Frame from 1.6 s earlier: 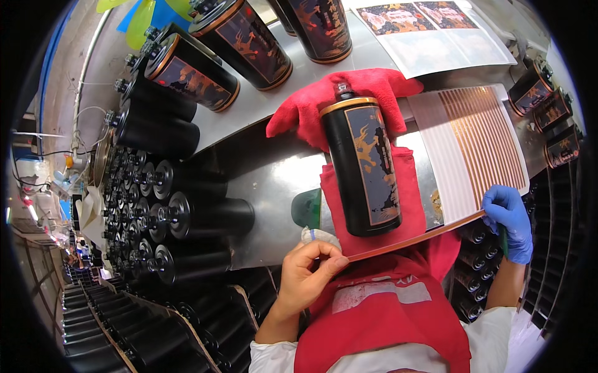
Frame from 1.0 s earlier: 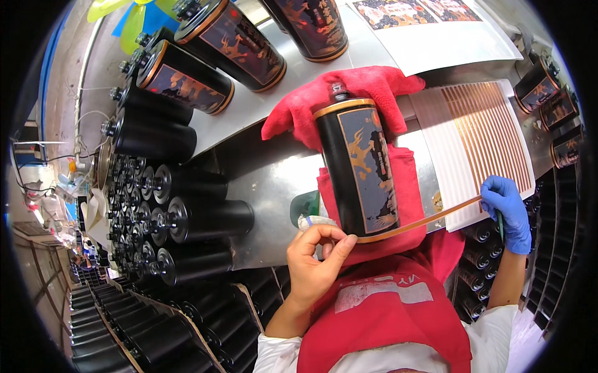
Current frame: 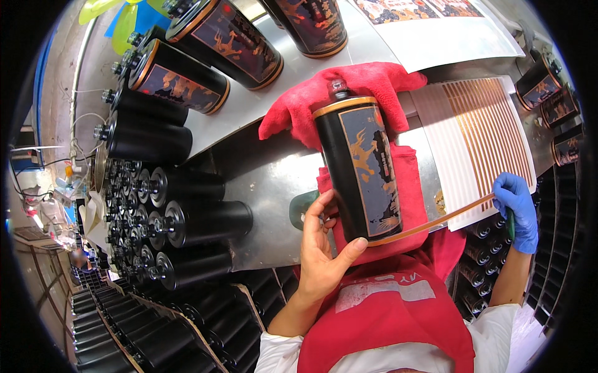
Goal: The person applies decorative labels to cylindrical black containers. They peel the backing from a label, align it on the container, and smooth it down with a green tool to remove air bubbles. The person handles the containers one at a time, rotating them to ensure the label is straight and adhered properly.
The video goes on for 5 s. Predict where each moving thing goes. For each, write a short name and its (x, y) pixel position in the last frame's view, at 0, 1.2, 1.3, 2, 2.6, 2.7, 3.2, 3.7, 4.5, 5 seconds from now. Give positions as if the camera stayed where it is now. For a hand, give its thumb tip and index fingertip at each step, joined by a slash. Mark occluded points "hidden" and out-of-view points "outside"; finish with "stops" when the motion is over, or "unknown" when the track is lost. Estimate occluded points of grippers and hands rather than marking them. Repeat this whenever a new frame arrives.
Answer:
black bottle with label and gold trim: (358, 168) (360, 167) (362, 166) (367, 168) (364, 167) (363, 167) (361, 167) (363, 155) (365, 165) (359, 166)
gold decorative strip: (430, 225) (434, 222) (433, 222) (416, 226) (398, 235) (405, 240) (416, 235) (415, 224) (380, 246) (371, 245)
green squeegee card: (511, 225) (509, 221) (506, 222) (492, 218) (473, 240) (486, 247) (501, 248) (469, 233) (443, 267) (430, 264)
left hand: (366, 241)/(330, 191) (380, 241)/(324, 179) (380, 242)/(325, 177) (403, 272)/(346, 202) (376, 259)/(326, 184) (367, 266)/(336, 189) (366, 248)/(348, 184) (398, 241)/(399, 193) (390, 248)/(361, 190) (381, 245)/(329, 187)
right hand: (494, 188)/(496, 192) (493, 187)/(495, 190) (489, 188)/(491, 191) (474, 189)/(474, 191) (452, 211)/(455, 211) (466, 219)/(471, 218) (484, 217)/(489, 214) (448, 204)/(451, 202) (410, 248)/(414, 242) (401, 235)/(404, 233)

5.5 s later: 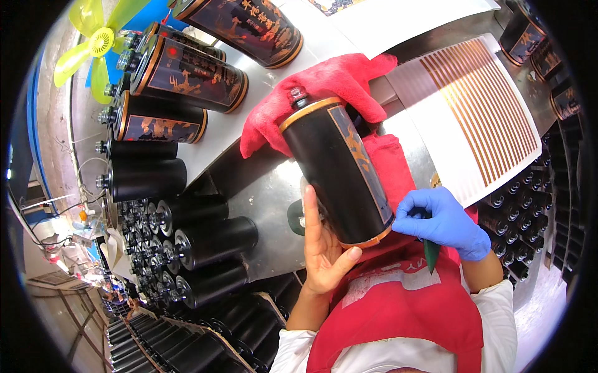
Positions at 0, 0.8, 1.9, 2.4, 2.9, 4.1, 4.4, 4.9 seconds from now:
gold decorative strip: (372, 242) (367, 240) (379, 233) (378, 232) (373, 235) (357, 243) stops
green squeegee card: (431, 252) (429, 249) (428, 249) (427, 247) (444, 204) (397, 248) (417, 226) (406, 230)
left hand: (364, 250)/(304, 186) (376, 241)/(308, 184) (367, 233)/(310, 181) (364, 227)/(307, 179) (387, 233)/(313, 177) (365, 238)/(313, 195) (355, 238)/(307, 195) (346, 235)/(301, 196)
right hand: (395, 225)/(399, 225) (392, 222)/(398, 222) (391, 220)/(398, 222) (391, 219)/(400, 221) (444, 185)/(439, 171) (393, 243)/(394, 222) (411, 217)/(412, 198) (402, 218)/(403, 200)

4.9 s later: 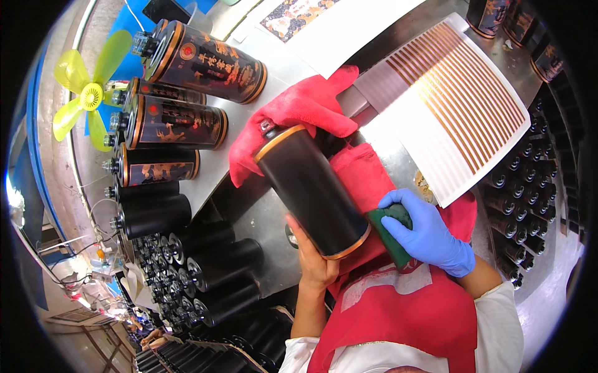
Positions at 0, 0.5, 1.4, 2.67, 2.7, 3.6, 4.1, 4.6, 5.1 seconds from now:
black bottle with label and gold trim: (312, 191) (313, 189) (337, 176) (216, 226) (219, 225) (216, 219) stops
green squeegee card: (392, 232) (390, 231) (370, 129) (213, 239) (215, 236) (411, 209) (430, 224) (483, 192) (461, 83)
black cylindrical bottle: (225, 264) (225, 264) (225, 264) (239, 298) (240, 300) (327, 180) (324, 185) stops
left hand: (340, 244)/(289, 215) (351, 243)/(294, 214) (367, 241)/(303, 207) (230, 307)/(225, 315) (232, 308)/(226, 316) (333, 210)/(272, 178) (338, 204)/(304, 166) (333, 203)/(282, 172) (342, 200)/(282, 173)
right hand: (386, 221)/(385, 204) (387, 222)/(385, 203) (318, 90)/(320, 94) (184, 233)/(188, 220) (185, 231)/(190, 218) (364, 204)/(352, 160) (392, 208)/(383, 177) (471, 152)/(468, 137) (424, 38)/(417, 25)

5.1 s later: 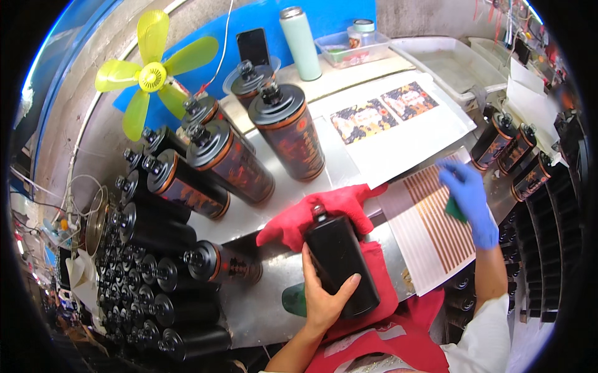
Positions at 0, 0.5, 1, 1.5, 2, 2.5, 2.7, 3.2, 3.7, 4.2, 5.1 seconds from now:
green squeegee card: (456, 209) (453, 116) (444, 112) (442, 137) (457, 260) (407, 292) (393, 270) (381, 257) (380, 254) (393, 279) (400, 310)
patterned decorative label: (409, 101) (409, 101) (416, 102) (373, 134) (407, 263) (357, 295) (353, 281) (344, 269) (343, 269) (345, 265) (348, 262)
left hand: (356, 278)/(307, 246) (358, 277)/(310, 243) (360, 275)/(308, 243) (363, 272)/(310, 241) (363, 267)/(303, 241) (319, 303)/(322, 270) (322, 263)/(318, 259) (310, 246)/(310, 245) (304, 242)/(299, 237) (321, 266)/(307, 238) (356, 279)/(325, 242)
right hand: (442, 173)/(440, 161) (436, 107)/(449, 104) (439, 89)/(443, 89) (418, 95)/(416, 84) (432, 226)/(426, 210) (371, 269)/(365, 255) (360, 244)/(358, 240) (351, 230)/(352, 230) (350, 226)/(351, 223) (362, 254)/(358, 218) (371, 290)/(375, 290)

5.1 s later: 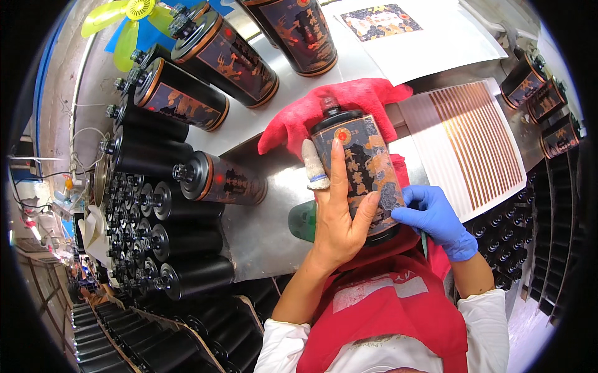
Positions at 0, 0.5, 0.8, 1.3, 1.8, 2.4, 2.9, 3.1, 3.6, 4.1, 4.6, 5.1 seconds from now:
green squeegee card: (424, 244) (430, 246) (438, 243) (427, 250) (414, 247) (424, 242) (408, 238) (409, 238) (406, 190) (396, 182) (393, 186) (406, 186)
black cylindrical bottle: (359, 174) (358, 172) (357, 169) (354, 174) (348, 177) (348, 179) (343, 181) (349, 179) (353, 173) stops
patterned decorative label: (364, 175) (364, 177) (363, 180) (357, 180) (358, 180) (366, 176) (365, 177) (367, 176) (360, 181) (358, 187) stops
left hand: (374, 196)/(337, 144) (379, 204)/(337, 143) (388, 222)/(352, 151) (348, 207)/(323, 158) (351, 198)/(323, 148) (359, 180)/(331, 134) (359, 171)/(345, 125) (357, 168)/(335, 123) (339, 150)/(316, 140) (315, 141)/(306, 143) (327, 133)/(304, 140) (316, 142)/(313, 147)
right hand: (392, 213)/(396, 214) (396, 221)/(403, 221) (407, 212)/(410, 215) (394, 223)/(387, 172) (386, 213)/(385, 154) (393, 212)/(390, 154) (382, 206)/(386, 137) (380, 207)/(387, 137) (364, 149)/(366, 128) (357, 135)/(362, 132) (349, 136)/(366, 136) (372, 133)/(366, 136)

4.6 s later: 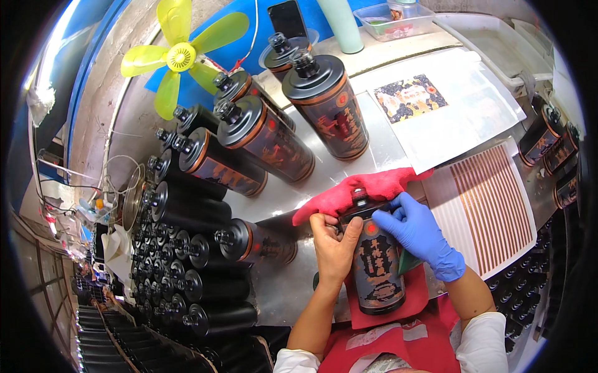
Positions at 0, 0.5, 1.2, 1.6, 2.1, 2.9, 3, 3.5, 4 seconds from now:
green squeegee card: (407, 261) (419, 261) (438, 285) (435, 289) (441, 297) hidden hidden hidden hidden
black cylindrical bottle: (374, 256) (377, 256) (391, 251) (392, 251) (393, 254) (358, 264) (354, 267) (362, 265) (375, 260)
patterned decorative label: (377, 261) (379, 261) (406, 252) (404, 253) (407, 251) (348, 268) (341, 270) (359, 268) (377, 263)
left hand: (355, 216)/(334, 218) (345, 221)/(341, 223) (388, 277)/(351, 231) (386, 267)/(354, 228) (380, 271)/(362, 228) (339, 239)/(377, 231) (338, 247)/(378, 234) (331, 249)/(360, 242) (352, 248)/(351, 223)
right hand: (374, 218)/(389, 214) (394, 214)/(389, 213) (425, 229)/(410, 250) (427, 230)/(413, 252) (434, 234)/(417, 256) (373, 302)/(377, 267) (366, 306)/(370, 269) (390, 287)/(389, 259) (389, 321)/(403, 251)

